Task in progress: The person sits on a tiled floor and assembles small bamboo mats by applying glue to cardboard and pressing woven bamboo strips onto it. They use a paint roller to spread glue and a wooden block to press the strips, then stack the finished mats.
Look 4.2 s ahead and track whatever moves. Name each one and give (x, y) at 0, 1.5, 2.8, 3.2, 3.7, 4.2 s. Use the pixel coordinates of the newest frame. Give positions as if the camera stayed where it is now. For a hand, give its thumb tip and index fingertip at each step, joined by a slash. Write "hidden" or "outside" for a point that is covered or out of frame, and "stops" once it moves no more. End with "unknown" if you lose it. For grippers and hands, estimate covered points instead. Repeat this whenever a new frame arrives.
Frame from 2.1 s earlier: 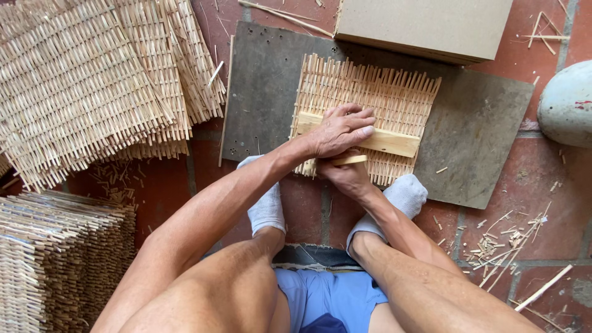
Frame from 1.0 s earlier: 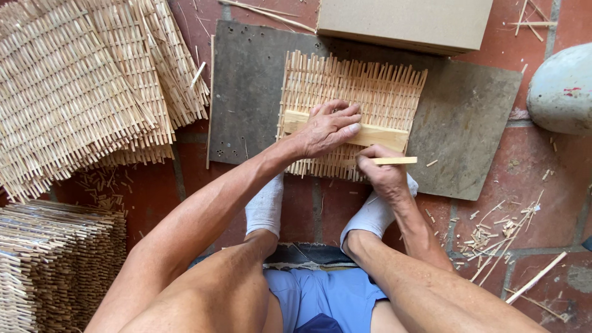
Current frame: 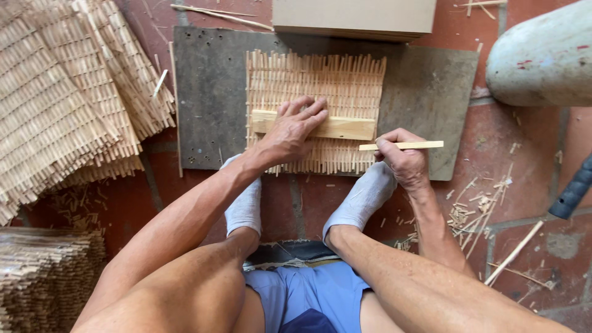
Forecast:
thin flat bamboo stick tool: (401, 145) (400, 161) (411, 160) (418, 163) (387, 161) (390, 160)
left hand: (308, 142)/(325, 111) (325, 156)/(327, 111) (331, 157)/(331, 112) (328, 156)/(331, 111) (329, 156)/(330, 110) (326, 148)/(327, 110)
right hand: (376, 142)/(373, 146) (378, 159)/(378, 161) (390, 160)/(388, 163) (395, 158)/(391, 162) (368, 157)/(366, 159) (371, 158)/(370, 164)

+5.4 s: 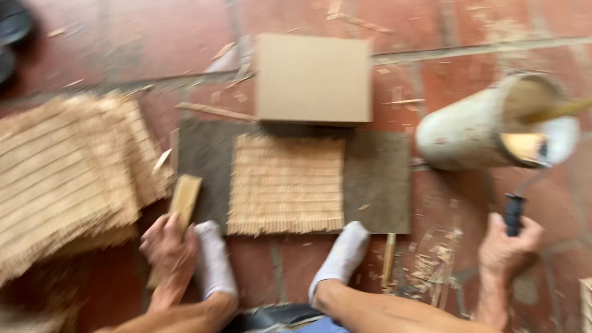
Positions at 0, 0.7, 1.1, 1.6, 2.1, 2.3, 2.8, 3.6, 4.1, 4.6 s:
paint roller with black handle: (520, 190) (523, 131) (560, 152) (556, 163) (551, 167) (564, 165) (577, 162) (567, 139) (337, 66) (340, 59)
left hand: (192, 229)/(175, 214) (226, 236)/(222, 218) (227, 237)/(224, 221) (224, 238)/(222, 221) (225, 236)/(224, 220) (226, 237)/(225, 220) (226, 236)/(226, 220) (228, 238)/(229, 220) (227, 228)/(228, 215) (226, 231)/(227, 219)
right hand: (495, 222)/(514, 227) (532, 143)/(537, 155) (542, 194)/(561, 184) (534, 197)/(548, 189) (564, 197)/(545, 195) (547, 203)/(557, 194) (567, 202)/(566, 195) (580, 189)/(542, 175) (369, 95)/(364, 87) (374, 74)/(369, 59)

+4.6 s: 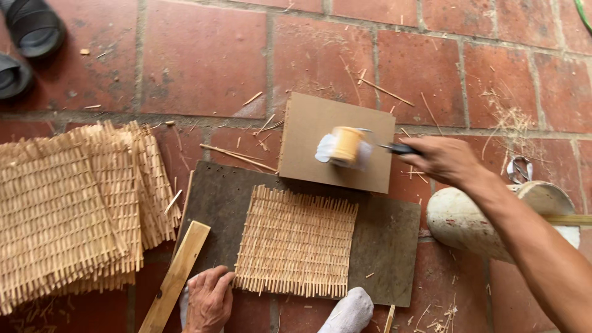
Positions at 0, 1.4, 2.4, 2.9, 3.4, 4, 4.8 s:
paint roller with black handle: (375, 143) (369, 166) (333, 161) (349, 145) (393, 146) (382, 115) (339, 96)
right hand: (403, 159)/(400, 142) (381, 182)/(383, 193) (348, 178)/(351, 177) (370, 160)/(375, 160) (414, 161)/(419, 156) (406, 126)/(418, 123) (362, 105)/(373, 103)

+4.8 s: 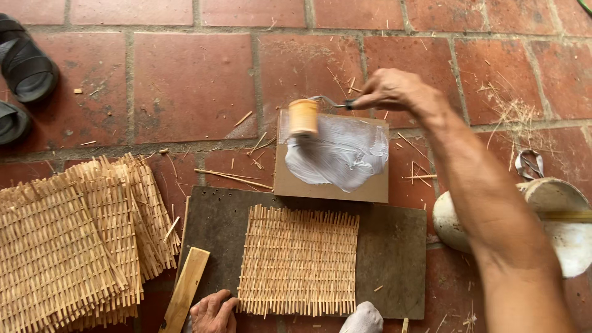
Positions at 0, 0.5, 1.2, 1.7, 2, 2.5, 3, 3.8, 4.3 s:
paint roller with black handle: (331, 105) (397, 128) (437, 158) (324, 161) (427, 197) (391, 142) (394, 237) (359, 230) (337, 154)
right hand: (355, 111)/(367, 108) (423, 135)/(433, 134) (469, 171)/(479, 165) (350, 173)/(358, 165) (457, 221)/(457, 221) (389, 167)/(385, 173) (392, 275)/(397, 256) (356, 268)/(361, 247) (336, 181)/(333, 179)

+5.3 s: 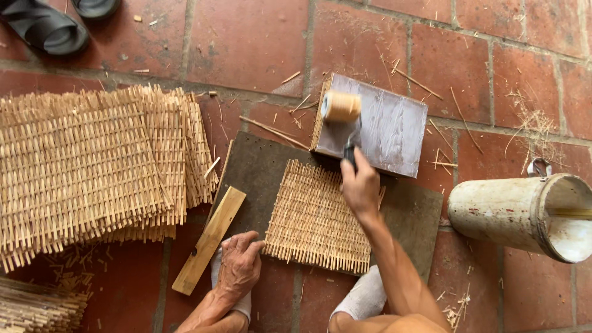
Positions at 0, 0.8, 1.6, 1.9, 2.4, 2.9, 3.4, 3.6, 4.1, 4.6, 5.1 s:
paint roller with black handle: (352, 132) (396, 160) (345, 123) (459, 155) (379, 121) (466, 134) (347, 87) (380, 93) (444, 109) (394, 84) (571, 177)
left hand: (256, 252)/(262, 243) (254, 255)/(260, 244) (253, 256)/(259, 246) (253, 258)/(258, 248) (252, 256)/(258, 247) (253, 258)/(258, 249) (251, 258)/(257, 249) (251, 258)/(256, 250) (250, 259)/(256, 250) (247, 261)/(253, 253) (244, 259)/(250, 251)
right hand: (346, 161)/(346, 156) (425, 178)/(420, 165) (377, 137)/(373, 129) (488, 166)/(487, 158) (402, 132)/(403, 127) (493, 142)/(501, 139) (378, 94)/(381, 93) (405, 101)/(410, 97) (472, 116)/(478, 116) (416, 89)/(424, 91) outside

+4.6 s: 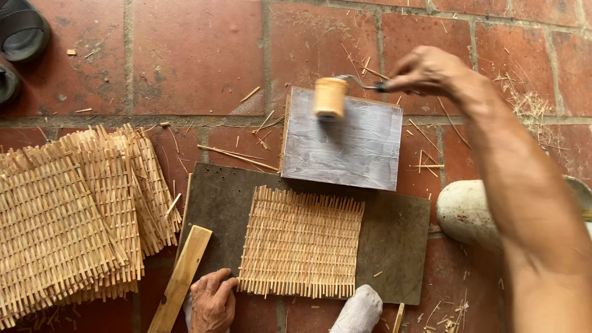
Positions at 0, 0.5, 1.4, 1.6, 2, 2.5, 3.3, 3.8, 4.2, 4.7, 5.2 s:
woven bamboo mat: (301, 243) (301, 243) (301, 243) (301, 243) (301, 243) (301, 254) (328, 155) (332, 150) (334, 150) (337, 145) (334, 178)
paint roller with black handle: (361, 86) (569, 168) (554, 302) stops
brown cardboard box: (341, 139) (341, 139) (341, 139) (341, 139) (341, 139) (341, 139) (341, 139) (339, 142) (337, 145) (335, 148) (338, 153)
left hand: (228, 290)/(234, 281) (225, 288)/(231, 279) (220, 267)/(224, 257) (222, 225)/(226, 212) (243, 238)/(236, 224) (237, 241)/(243, 235) (272, 146)/(273, 138) (281, 145)/(279, 137) (282, 146)/(279, 136) (282, 142)/(278, 135) (273, 175)/(270, 166)
right hand: (385, 89)/(397, 89) outside (493, 319)/(506, 312) (430, 253)/(432, 242) (362, 245)/(364, 237) (365, 277)/(362, 265) (386, 161)/(387, 152) (384, 159)/(384, 154) (386, 157)/(385, 153) (389, 152)/(389, 150) (386, 185)/(388, 180)

